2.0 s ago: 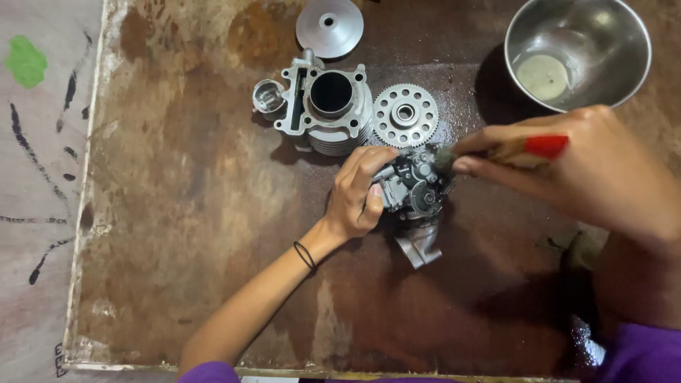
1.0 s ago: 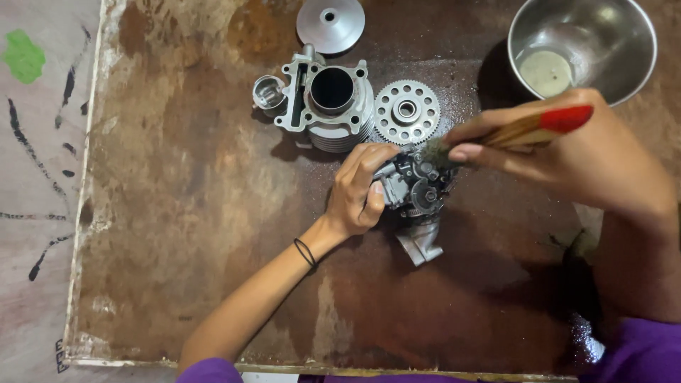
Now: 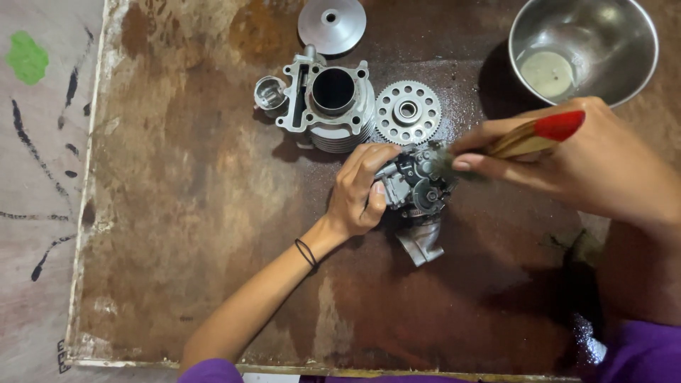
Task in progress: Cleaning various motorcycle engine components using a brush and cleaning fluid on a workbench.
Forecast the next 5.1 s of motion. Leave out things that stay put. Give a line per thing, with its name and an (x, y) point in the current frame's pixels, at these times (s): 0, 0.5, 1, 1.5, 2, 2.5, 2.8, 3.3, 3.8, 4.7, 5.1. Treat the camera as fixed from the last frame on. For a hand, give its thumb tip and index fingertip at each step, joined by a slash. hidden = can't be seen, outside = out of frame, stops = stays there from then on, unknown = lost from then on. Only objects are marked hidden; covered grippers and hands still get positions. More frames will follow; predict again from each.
wooden paintbrush with red tip: (511, 143) (510, 141) (497, 166) (493, 138) (496, 138) (483, 162) (481, 161) (488, 137) (499, 123) (493, 126) (492, 151)
right hand: (470, 175)/(459, 151) (469, 173)/(453, 150) (456, 195)/(444, 171) (453, 155)/(452, 138) (452, 159)/(450, 139) (447, 180)/(446, 156) (446, 178)/(445, 155) (449, 158)/(456, 139) (461, 140)/(465, 127) (457, 144)/(457, 129) (451, 174)/(448, 150)

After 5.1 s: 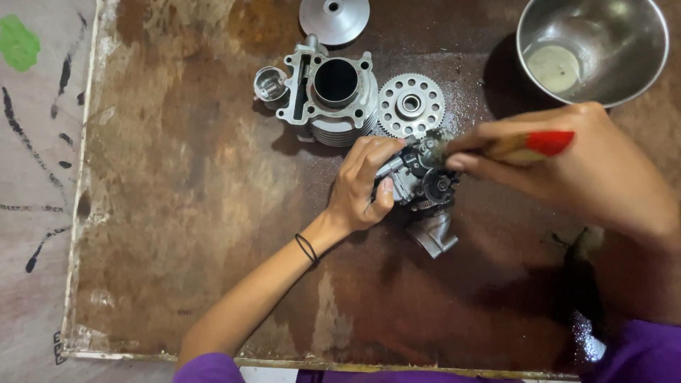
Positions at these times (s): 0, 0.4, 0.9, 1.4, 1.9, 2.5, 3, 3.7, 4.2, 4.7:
wooden paintbrush with red tip: (502, 149) (511, 153) (515, 117) (514, 131) (528, 136) (583, 69) (618, 25) (608, 27) (522, 195) (489, 230)
metal carburetor with intake elbow: (424, 189) (424, 190) (425, 189) (425, 189) (425, 187) (423, 188) (426, 193) (403, 194) (400, 198) (401, 211)
left hand: (391, 179)/(397, 143) (391, 181)/(397, 143) (392, 181)/(397, 144) (392, 181)/(397, 145) (393, 179)/(397, 143) (391, 179)/(395, 143) (392, 184)/(396, 149) (387, 182)/(363, 161) (366, 163)/(367, 134) (368, 161)/(376, 135)
right hand: (459, 172)/(456, 148) (465, 182)/(452, 161) (472, 145)/(473, 130) (471, 161)/(468, 141) (482, 165)/(480, 144) unknown

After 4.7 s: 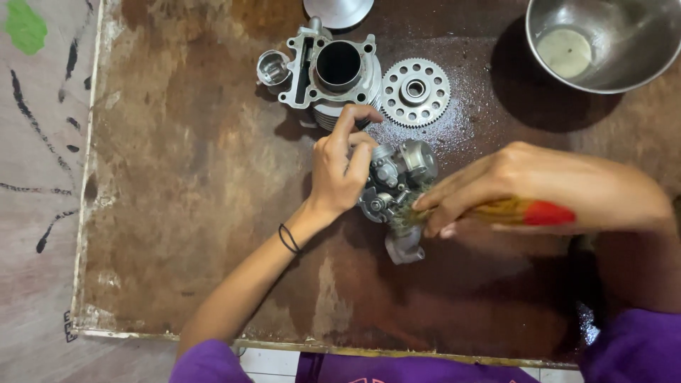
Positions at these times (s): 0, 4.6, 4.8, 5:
wooden paintbrush with red tip: (484, 213) (429, 83) (467, 107) (471, 103)
left hand: (363, 142)/(372, 115) (417, 141)/(407, 124) (423, 150)/(411, 120) (426, 161)/(394, 121)
right hand: (473, 233)/(438, 234) (568, 107)/(557, 30) (443, 125)/(434, 59) (430, 123)/(421, 105)

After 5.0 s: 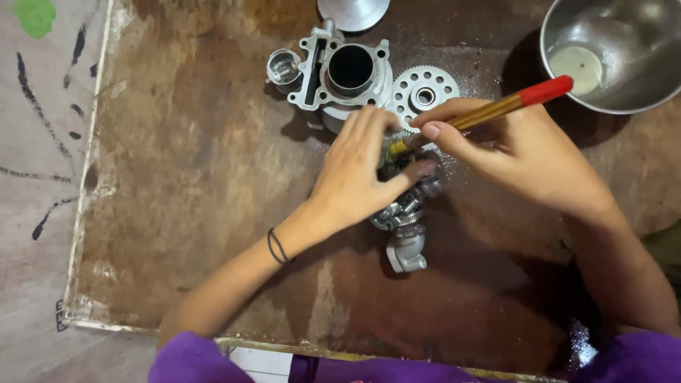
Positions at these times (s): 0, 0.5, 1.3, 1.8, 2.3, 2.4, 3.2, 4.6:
wooden paintbrush with red tip: (476, 116) (563, 81) (542, 96) (509, 207) (508, 238) (503, 247) (512, 190) (513, 118)
metal carburetor with intake elbow: (403, 200) (421, 198) (390, 204) (369, 211) (365, 222) (366, 222) (382, 208) (428, 179)
left hand: (427, 171)/(398, 129) (427, 176)/(417, 120) (360, 157)/(374, 136) (331, 159)/(344, 153) (330, 174)/(353, 161) (337, 175)/(361, 161) (364, 145)/(360, 134) (401, 152)/(410, 106)
right hand: (434, 134)/(425, 115) (533, 89)/(510, 86) (487, 111)/(463, 117) (450, 230)/(441, 216) (447, 266)/(439, 238) (439, 278)/(441, 253) (455, 214)/(446, 191) (453, 154)/(435, 132)

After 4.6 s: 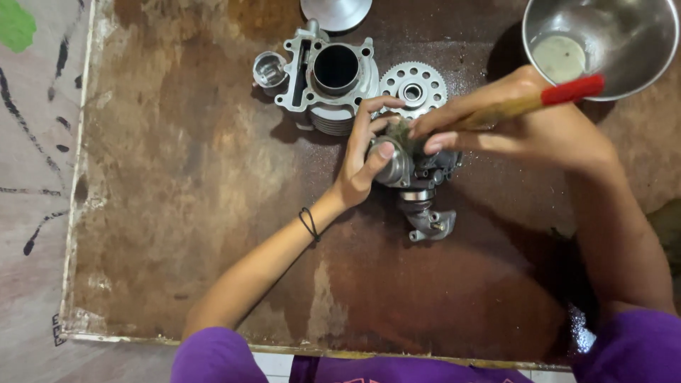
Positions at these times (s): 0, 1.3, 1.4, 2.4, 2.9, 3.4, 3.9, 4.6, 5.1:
wooden paintbrush with red tip: (495, 111) (497, 107) (500, 102) (504, 91) (502, 105) (504, 157) (489, 160) (476, 169) (486, 135)
left hand: (388, 149)/(395, 104) (376, 143)/(397, 114) (375, 141)/(397, 113) (375, 141)/(396, 127) (374, 140)/(393, 124) (365, 137)/(393, 127) (362, 132)/(393, 126) (378, 137)/(394, 126) (376, 134)/(393, 127)
right hand: (439, 149)/(420, 128) (435, 136)/(424, 116) (436, 138)/(425, 120) (449, 126)/(437, 106) (446, 143)/(432, 121) (431, 192)/(415, 169) (420, 178)/(410, 154) (415, 189)/(412, 170) (420, 169)/(418, 155)

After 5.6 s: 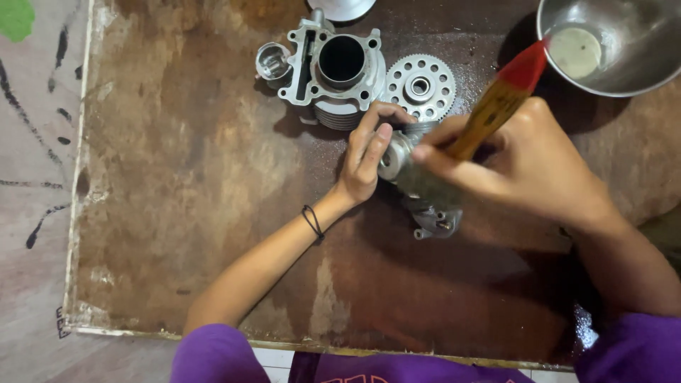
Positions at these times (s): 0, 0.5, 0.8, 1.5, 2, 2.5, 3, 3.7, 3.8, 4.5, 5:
wooden paintbrush with red tip: (482, 119) (475, 127) (487, 120) (482, 121) (503, 108) (481, 147) (497, 118) (542, 137) (527, 151) (533, 125) (542, 108)
left hand: (386, 130)/(404, 122) (386, 130)/(402, 122) (385, 130)/(403, 122) (385, 130)/(401, 122) (385, 130)/(401, 123) (379, 129)/(402, 123) (376, 129)/(399, 122) (374, 124)/(400, 118) (373, 125)/(401, 120) (378, 126)/(401, 122) (384, 128)/(401, 121)
right hand: (425, 162)/(425, 145) (428, 159)/(432, 144) (429, 151)/(437, 137) (432, 151)/(438, 136) (436, 127)/(445, 121) (414, 162)/(420, 137) (426, 141)/(439, 125) (457, 181)/(453, 152) (449, 193)/(448, 160) (448, 151)/(453, 128) (447, 135)/(456, 120)

